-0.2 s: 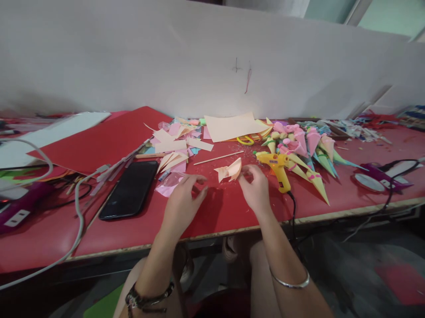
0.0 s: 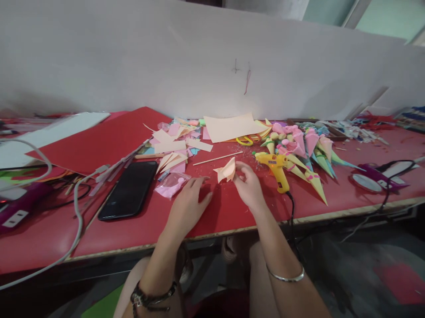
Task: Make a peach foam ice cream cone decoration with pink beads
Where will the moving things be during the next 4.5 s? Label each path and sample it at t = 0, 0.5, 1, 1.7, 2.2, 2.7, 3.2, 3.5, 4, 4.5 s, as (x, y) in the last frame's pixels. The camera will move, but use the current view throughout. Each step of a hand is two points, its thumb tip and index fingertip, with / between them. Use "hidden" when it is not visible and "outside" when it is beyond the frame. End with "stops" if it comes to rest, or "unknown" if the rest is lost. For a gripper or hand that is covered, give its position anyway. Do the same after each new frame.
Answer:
peach foam petal cluster: (230, 169) (219, 174) (230, 175) (227, 177) stops
peach foam petal cluster: (221, 174) (214, 182) (214, 188) (211, 193) (214, 192) (201, 191) (201, 193) stops
yellow hot glue gun: (276, 165) (276, 165) (276, 165) (276, 165) (275, 163) (260, 169) (237, 184) stops
left hand: (209, 192)/(209, 181) (208, 186)/(209, 179) (209, 191)/(211, 192) (201, 191)/(208, 192) (206, 192)/(209, 196) (195, 190)/(198, 196) stops
right hand: (232, 172)/(230, 170) (218, 181)/(216, 180) (237, 176)/(233, 175) (280, 169)/(269, 170) (273, 176)/(278, 169) (249, 181)/(260, 176) (241, 195)/(244, 193) (242, 196)/(244, 194) stops

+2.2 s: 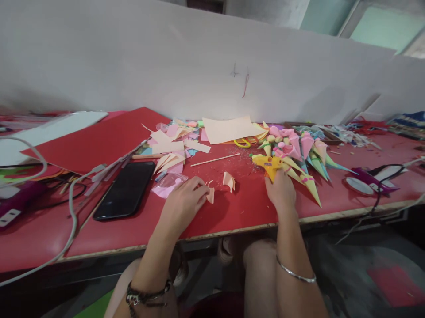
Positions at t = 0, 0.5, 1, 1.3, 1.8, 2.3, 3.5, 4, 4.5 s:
peach foam petal cluster: (211, 193) (198, 192) (198, 194) (199, 194) (200, 195) (201, 195) stops
yellow hot glue gun: (272, 165) (257, 171) (234, 185) (234, 186) (233, 186) (234, 186) (235, 184) stops
left hand: (203, 193)/(206, 197) (192, 191)/(195, 197) (194, 193)/(197, 198) stops
right hand: (269, 178)/(275, 172) (246, 182)/(256, 178) (237, 196)/(241, 195) (238, 198)/(240, 196) (238, 199)/(240, 195) (240, 200)/(240, 195) (241, 196)/(241, 194) (241, 195)/(241, 192) (241, 192)/(240, 189)

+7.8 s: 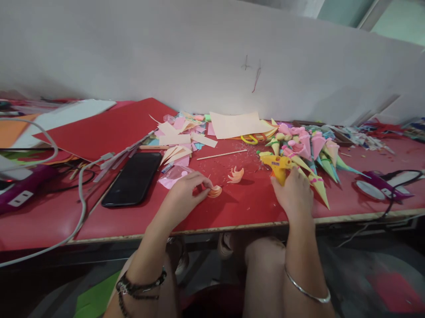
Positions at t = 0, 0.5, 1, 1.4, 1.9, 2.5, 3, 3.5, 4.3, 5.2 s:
peach foam petal cluster: (236, 176) (236, 176) (239, 175) (235, 188) (231, 198) (231, 201) (230, 204) (229, 204) (229, 204) (224, 192)
peach foam petal cluster: (214, 191) (214, 190) (216, 190) (218, 197) (224, 203) (222, 202) (221, 203) (220, 201) (220, 202) (216, 188)
left hand: (208, 188)/(210, 191) (206, 187)/(209, 189) (206, 188)/(211, 188) (209, 193)/(214, 195) (219, 198)/(222, 201) (216, 198)/(221, 199) (216, 195)/(220, 198) (216, 189)/(220, 189) (214, 199)/(214, 201) (210, 198)/(214, 190)
right hand: (278, 178)/(294, 170) (246, 175)/(249, 164) (244, 179)/(239, 172) (240, 178)/(234, 179) (233, 186)/(229, 187) (231, 187)/(226, 190) (231, 191)/(226, 192) (234, 193)/(227, 190) (234, 198)/(232, 197) (230, 185)/(231, 187)

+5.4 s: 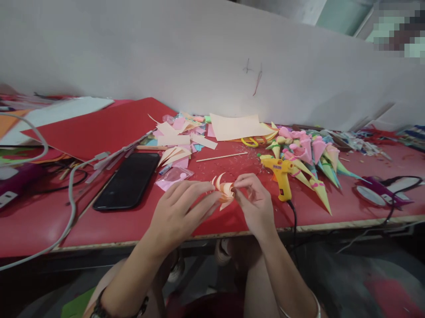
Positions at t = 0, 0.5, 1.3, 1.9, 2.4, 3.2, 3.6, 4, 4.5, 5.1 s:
peach foam petal cluster: (227, 192) (228, 194) (227, 206) (227, 208) (228, 209) (229, 209) (228, 207) (223, 201) (224, 190) (225, 190)
peach foam petal cluster: (218, 186) (219, 188) (216, 201) (217, 205) (217, 205) (216, 206) (217, 204) (216, 192) stops
right hand: (234, 189)/(234, 190) (234, 189)/(234, 191) (229, 195)/(226, 197) (228, 196)/(226, 199) (229, 196)/(227, 201) (226, 197)/(227, 201) (227, 196)/(227, 200) (229, 194)/(224, 194) stops

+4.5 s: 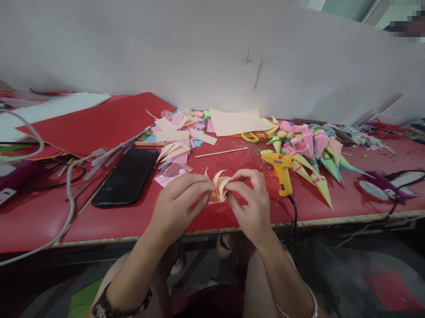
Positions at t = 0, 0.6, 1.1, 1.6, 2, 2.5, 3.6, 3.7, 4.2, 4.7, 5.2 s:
peach foam petal cluster: (222, 185) (223, 185) (222, 182) (225, 184) (222, 189) (226, 187) (203, 189) (203, 188) (212, 179) stops
peach foam petal cluster: (213, 190) (214, 189) (212, 186) (215, 189) (215, 195) (220, 182) (197, 189) (198, 189) (204, 181) stops
left hand: (209, 191)/(214, 192) (213, 195)/(215, 195) (207, 194)/(213, 192) (216, 197)/(218, 196) (214, 192)/(214, 193) (213, 188)/(214, 183) (209, 186)/(207, 167) (209, 188)/(209, 169) (207, 186)/(205, 179) (211, 186)/(208, 181) (210, 185)/(207, 183)
right hand: (230, 189)/(221, 191) (229, 190)/(220, 190) (227, 191)/(219, 195) (232, 191)/(224, 192) (227, 188)/(221, 191) (231, 179)/(229, 183) (209, 186)/(203, 190) (210, 188)/(203, 191) (219, 183)/(213, 184) (220, 186)/(213, 186) (219, 188)/(212, 185)

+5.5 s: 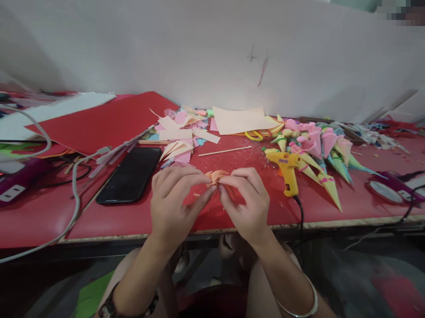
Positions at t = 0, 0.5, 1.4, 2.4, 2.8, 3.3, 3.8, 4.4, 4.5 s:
left hand: (213, 185)/(210, 184) (212, 185)/(214, 187) (214, 185)/(216, 192) (212, 185)/(214, 193) (218, 184)/(216, 187) (214, 184)/(215, 187) (215, 185)/(214, 183) (214, 182)/(209, 186) (213, 182)/(208, 184)
right hand: (222, 186)/(215, 185) (223, 184)/(217, 183) (225, 183)/(217, 184) (222, 185)/(213, 187) (228, 182)/(221, 183) (226, 182)/(219, 180) (231, 180)/(225, 180) stops

